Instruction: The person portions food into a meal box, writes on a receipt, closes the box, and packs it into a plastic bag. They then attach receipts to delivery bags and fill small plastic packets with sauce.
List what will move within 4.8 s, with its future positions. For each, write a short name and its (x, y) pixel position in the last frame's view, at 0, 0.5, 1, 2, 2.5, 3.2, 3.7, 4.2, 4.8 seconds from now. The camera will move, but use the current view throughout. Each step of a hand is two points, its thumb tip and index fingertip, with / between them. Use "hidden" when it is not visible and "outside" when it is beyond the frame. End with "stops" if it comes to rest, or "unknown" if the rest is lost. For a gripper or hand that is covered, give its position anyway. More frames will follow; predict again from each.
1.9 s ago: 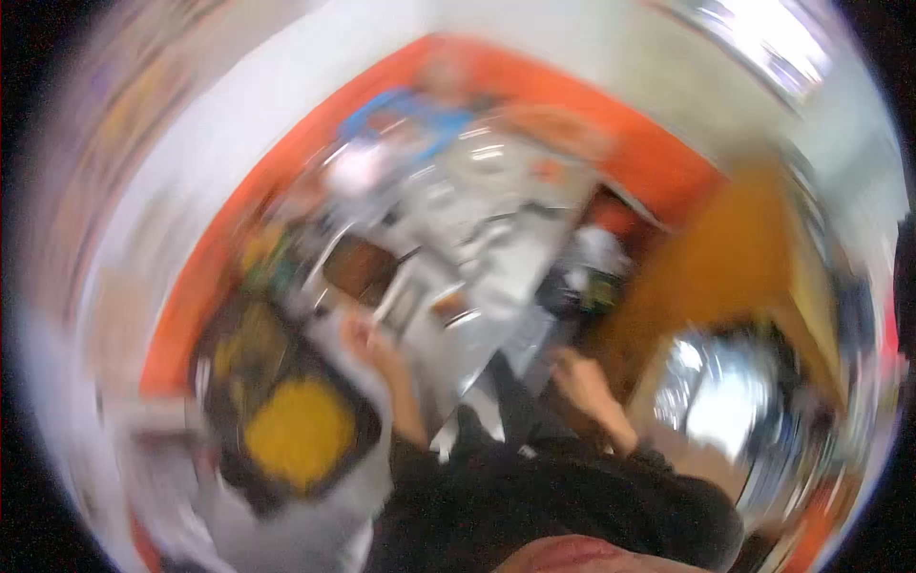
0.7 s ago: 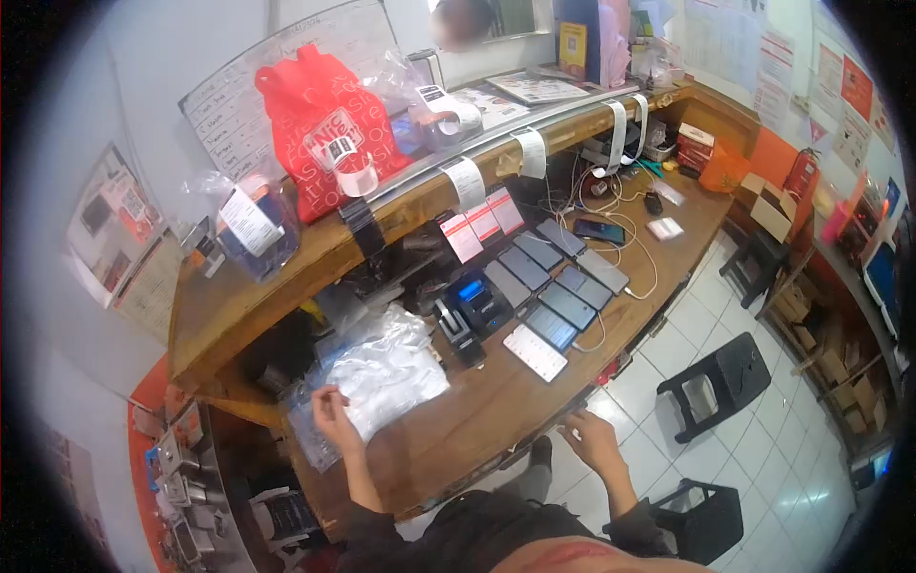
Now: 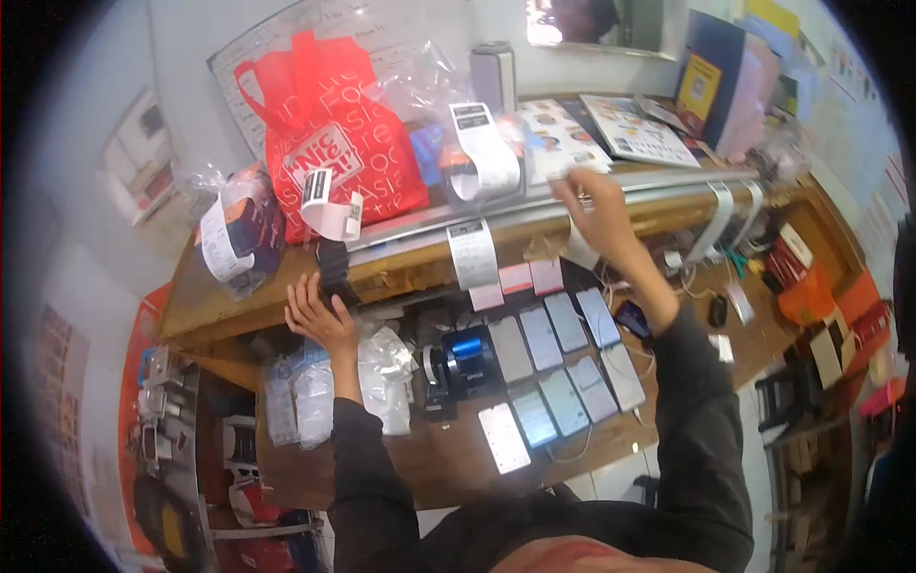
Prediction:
clear plastic delivery bag with meal box and receipt: (477, 150) (493, 111) (588, 90) hidden hidden hidden hidden hidden hidden
filled amber-brown sauce packet: hidden hidden hidden hidden hidden hidden hidden (133, 434) (119, 484)
left hand: (333, 293)/(312, 275) (337, 294)/(310, 275) (343, 293)/(305, 276) (326, 546)/(332, 540) (232, 540)/(234, 534) (166, 515)/(167, 511) (151, 478)/(152, 475) (155, 481)/(156, 479) (119, 496)/(121, 489)
right hand: (552, 187)/(563, 187) (503, 50)/(503, 49) (598, 63)/(598, 60) (270, 525)/(261, 517) (159, 539)/(160, 543) (112, 491)/(114, 497) (87, 423)/(85, 425) (139, 432)/(138, 432) (120, 477)/(116, 480)

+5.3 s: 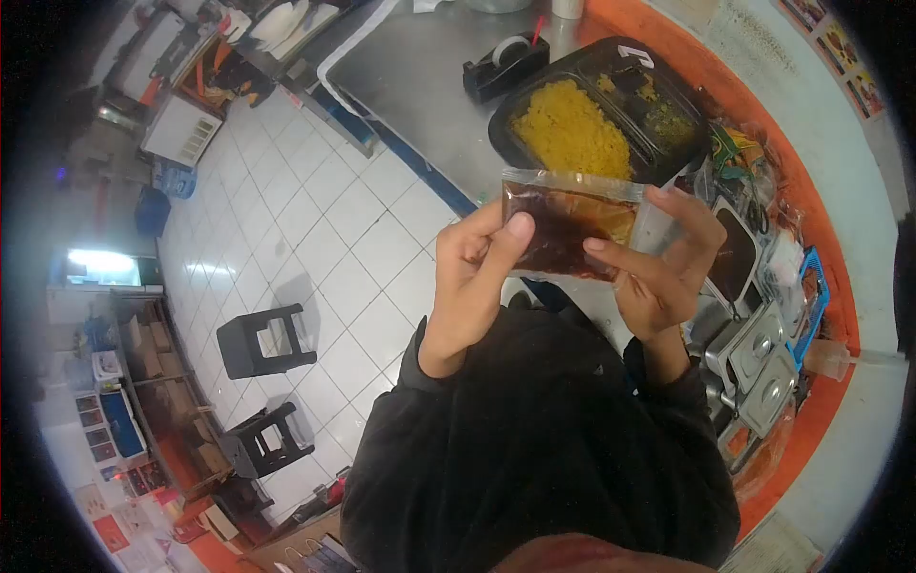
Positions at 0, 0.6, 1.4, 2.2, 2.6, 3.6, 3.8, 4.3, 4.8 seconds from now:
filled amber-brown sauce packet: (570, 226) (621, 283) (597, 307) hidden hidden hidden hidden hidden hidden
stainless steel pan lid: (747, 348) (747, 348) (747, 348) (747, 348) (747, 348) (747, 348) (747, 348) (778, 307) (761, 353)
left hand: (525, 219)/(555, 203) (615, 325)/(611, 268) (615, 346)/(603, 292) (581, 260)/(585, 255) (625, 270)/(627, 269) (680, 241)/(678, 239) (681, 249)/(680, 247) (679, 261)/(677, 258) (563, 285)/(545, 303)
right hand: (589, 253)/(592, 245) (671, 262)/(618, 268) (576, 304)/(568, 295) (693, 337)/(698, 327) (693, 364)/(705, 356) (784, 276)/(785, 270) (786, 277)/(789, 271) (768, 303)/(768, 304) (744, 353)/(750, 347)

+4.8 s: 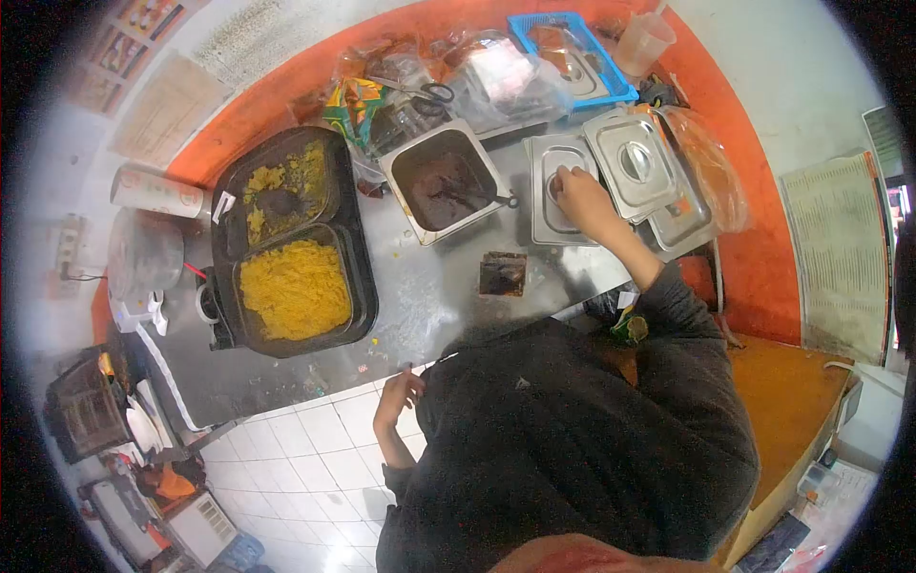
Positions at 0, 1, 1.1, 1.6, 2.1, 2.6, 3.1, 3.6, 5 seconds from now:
stainless steel pan lid: (564, 189) (518, 179) stops
small clear zip packet: hidden hidden hidden (526, 67) (459, 143) (419, 224) (432, 232) (430, 233) (385, 275)
left hand: (407, 367)/(420, 384) (433, 413)/(444, 411) (433, 413)/(445, 411) (366, 364)/(380, 369) (451, 184)/(448, 169) (432, 242)/(426, 242) (430, 248)/(426, 253) (442, 253)/(430, 230) (409, 273)/(372, 244)
right hand: (564, 192)/(562, 180) (521, 93)/(521, 85) (511, 78)/(511, 70) (515, 64)/(522, 65) (480, 130)/(488, 92) (439, 236)/(443, 223) (439, 245)/(438, 236) (438, 237)/(415, 219) (485, 179)/(473, 176)

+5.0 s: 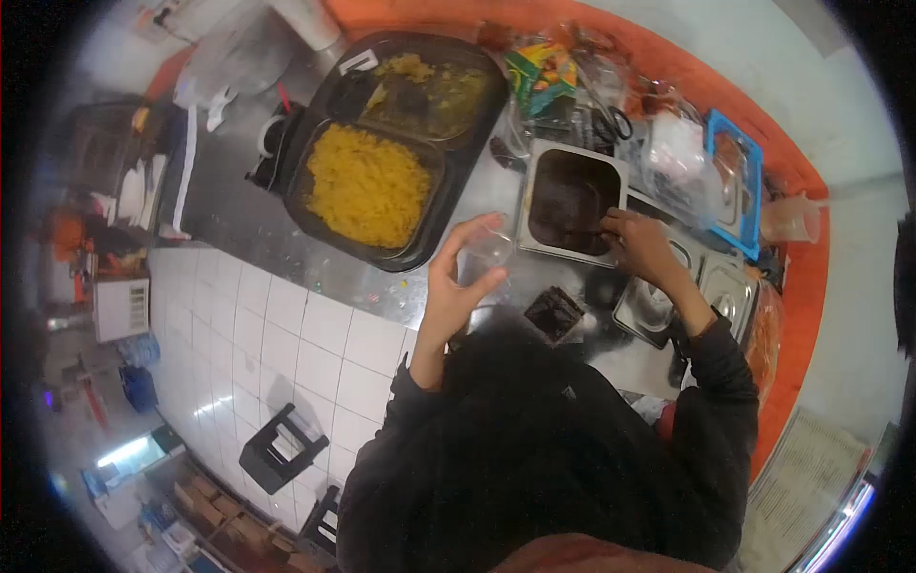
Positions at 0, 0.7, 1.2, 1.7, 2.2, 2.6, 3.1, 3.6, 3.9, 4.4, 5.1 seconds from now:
small clear zip packet: (485, 258) (539, 219) (567, 210) (572, 215) (572, 215) (571, 215) (570, 212) (587, 233) (594, 249) (600, 311) (589, 292)
black sauce ladle: (587, 232) (613, 219) (626, 227) (617, 235) (617, 228) (614, 233) (625, 203) (584, 227) stops
left hand: (509, 273)/(495, 220) (565, 238)/(543, 184) (585, 225)/(570, 177) (587, 227)/(576, 189) (589, 227)/(575, 193) (584, 229)/(572, 198) (585, 230)/(574, 185) (580, 244)/(572, 207) (569, 243)/(573, 228) (567, 310)/(585, 312) (564, 296)/(570, 289)
right hand: (614, 235)/(606, 224) (648, 260)/(641, 250) (651, 279)/(647, 267) (645, 281)/(644, 266) (652, 280)/(653, 261) (657, 285)/(654, 263) (641, 259)/(642, 248) (604, 250)/(612, 239) (614, 255)/(618, 245) (615, 320)/(626, 311) (608, 302)/(624, 297)

